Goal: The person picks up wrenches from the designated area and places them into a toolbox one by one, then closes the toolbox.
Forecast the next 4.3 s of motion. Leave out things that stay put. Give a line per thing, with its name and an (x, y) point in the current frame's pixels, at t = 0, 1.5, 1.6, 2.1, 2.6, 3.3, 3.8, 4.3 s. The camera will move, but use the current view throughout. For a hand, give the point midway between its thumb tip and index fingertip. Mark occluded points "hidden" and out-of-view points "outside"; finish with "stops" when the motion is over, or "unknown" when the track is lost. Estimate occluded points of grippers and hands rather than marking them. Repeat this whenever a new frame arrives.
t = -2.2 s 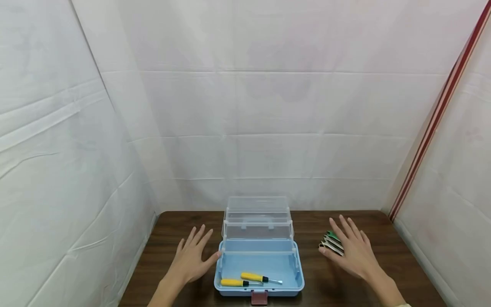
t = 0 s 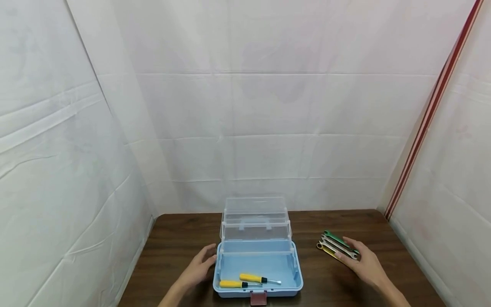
gold ratchet wrench: (333, 255) (331, 256) (332, 257) (328, 257) (329, 259) (331, 258) (326, 249) (309, 241)
right hand: (331, 240) (320, 252) (320, 252) (320, 254) (320, 256) (320, 253) (315, 244) (297, 237)

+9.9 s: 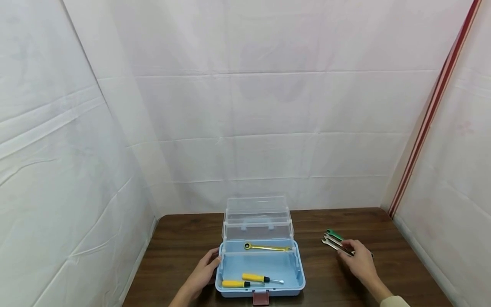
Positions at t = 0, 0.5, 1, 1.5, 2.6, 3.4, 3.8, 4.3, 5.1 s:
silver open-end wrench: (339, 250) (340, 252) (338, 253) (336, 254) (336, 255) (337, 255) (336, 254) (334, 256) (312, 246)
right hand: (330, 243) (327, 244) (327, 247) (327, 249) (327, 251) (327, 251) (326, 251) (324, 251) (304, 241)

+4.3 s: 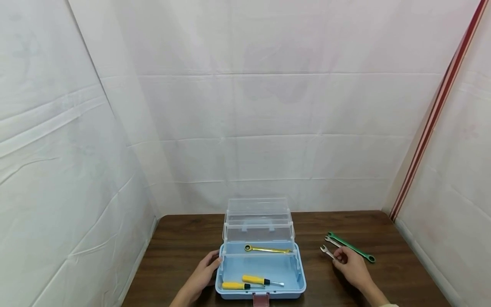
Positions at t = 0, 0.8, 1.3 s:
silver open-end wrench: (337, 259) (316, 249) (301, 248)
right hand: (325, 254) (305, 243) (291, 242)

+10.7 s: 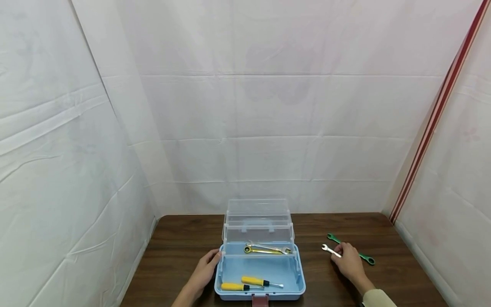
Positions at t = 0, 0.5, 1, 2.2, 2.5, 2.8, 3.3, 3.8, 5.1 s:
smaller silver open-end wrench: (338, 255) (338, 255) (339, 256) (338, 256) (338, 256) (338, 255) (333, 259) (325, 260) (294, 240)
right hand: (326, 249) (325, 250) (326, 249) (325, 251) (326, 251) (326, 250) (322, 251) (313, 252) (284, 235)

